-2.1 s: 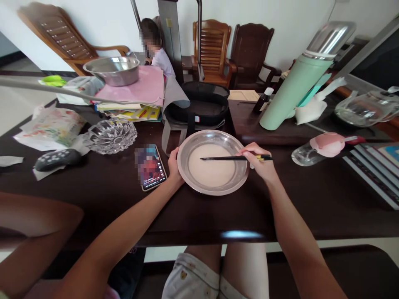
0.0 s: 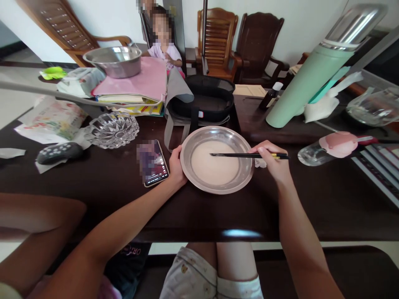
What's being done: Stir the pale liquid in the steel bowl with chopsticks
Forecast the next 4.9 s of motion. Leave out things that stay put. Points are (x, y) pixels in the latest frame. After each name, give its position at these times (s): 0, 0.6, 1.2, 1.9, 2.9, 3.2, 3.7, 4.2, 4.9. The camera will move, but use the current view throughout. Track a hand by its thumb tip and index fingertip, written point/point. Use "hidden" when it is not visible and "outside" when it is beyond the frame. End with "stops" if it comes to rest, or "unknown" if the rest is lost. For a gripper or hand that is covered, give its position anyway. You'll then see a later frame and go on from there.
pair of black chopsticks with gold bands: (249, 155) (250, 161) (256, 158) (257, 158) (250, 157) (247, 158) (257, 161) (248, 163) (251, 162)

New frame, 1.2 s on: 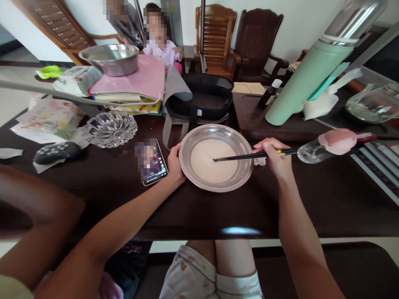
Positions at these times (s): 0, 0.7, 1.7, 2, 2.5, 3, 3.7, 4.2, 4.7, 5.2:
pair of black chopsticks with gold bands: (254, 155) (256, 156) (249, 155) (246, 156) (256, 159) (247, 160) (250, 160) (249, 155) (255, 159) (245, 157)
right hand: (261, 142)/(253, 148) (263, 141)/(255, 148) (256, 146)/(250, 151) (254, 147)/(249, 153) (262, 142)/(254, 149) (256, 147)/(250, 151) (258, 145)/(251, 150) (258, 144)/(252, 150) (261, 143)/(253, 149) (253, 148)/(248, 153)

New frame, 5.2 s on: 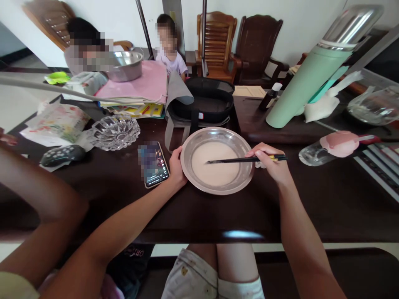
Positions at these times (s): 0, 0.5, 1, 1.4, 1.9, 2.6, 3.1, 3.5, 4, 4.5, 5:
pair of black chopsticks with gold bands: (247, 159) (255, 158) (255, 162) (253, 163) (247, 160) (248, 164) (249, 159) (252, 159) (259, 164) (249, 165) (247, 163)
right hand: (255, 151)/(249, 156) (261, 146)/(254, 152) (261, 147)/(253, 153) (260, 149)/(252, 154) (255, 151)/(249, 157) (256, 151)/(250, 158) (256, 150)/(251, 156) (260, 147)/(253, 153) (265, 146)/(256, 152) (257, 152)/(250, 158) (254, 153)/(248, 159)

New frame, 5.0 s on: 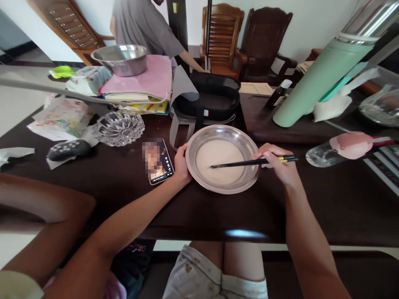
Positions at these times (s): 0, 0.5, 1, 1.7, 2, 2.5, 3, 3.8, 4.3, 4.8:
pair of black chopsticks with gold bands: (254, 162) (255, 161) (257, 159) (263, 162) (263, 157) (264, 159) (266, 160) (250, 157) (257, 156) (260, 156)
right hand: (262, 152)/(255, 158) (262, 151)/(255, 158) (263, 150)/(257, 157) (272, 145)/(263, 152) (271, 144)/(263, 151) (272, 145)/(264, 152) (275, 144)/(265, 151) (256, 151)/(249, 157) (263, 150)/(256, 156) (268, 146)/(260, 154)

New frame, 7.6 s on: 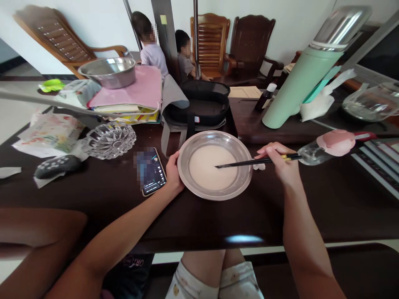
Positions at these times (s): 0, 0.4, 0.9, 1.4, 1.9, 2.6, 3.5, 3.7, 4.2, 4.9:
pair of black chopsticks with gold bands: (257, 161) (256, 160) (257, 165) (249, 167) (248, 164) (255, 167) (252, 167) (256, 162) (259, 165) (255, 161)
right hand: (263, 147)/(256, 154) (262, 147)/(255, 154) (262, 149)/(254, 157) (255, 155)/(249, 162) (255, 154)/(249, 161) (261, 151)/(253, 159) (258, 153)/(251, 160) (261, 149)/(254, 156) (264, 148)/(255, 155) (259, 150)/(254, 156)

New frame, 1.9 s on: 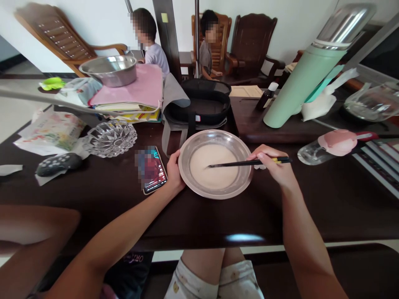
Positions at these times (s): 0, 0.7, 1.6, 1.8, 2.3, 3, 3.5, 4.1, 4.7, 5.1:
pair of black chopsticks with gold bands: (249, 163) (256, 166) (253, 166) (257, 161) (260, 164) (256, 160) (259, 161) (249, 166) (254, 160) (252, 161)
right hand: (256, 153)/(250, 160) (263, 150)/(254, 158) (259, 152)/(252, 160) (262, 148)/(256, 156) (266, 148)/(257, 155) (261, 149)/(255, 155) (263, 148)/(256, 155) (255, 155)/(249, 161) (259, 149)/(253, 157) (258, 150)/(252, 158)

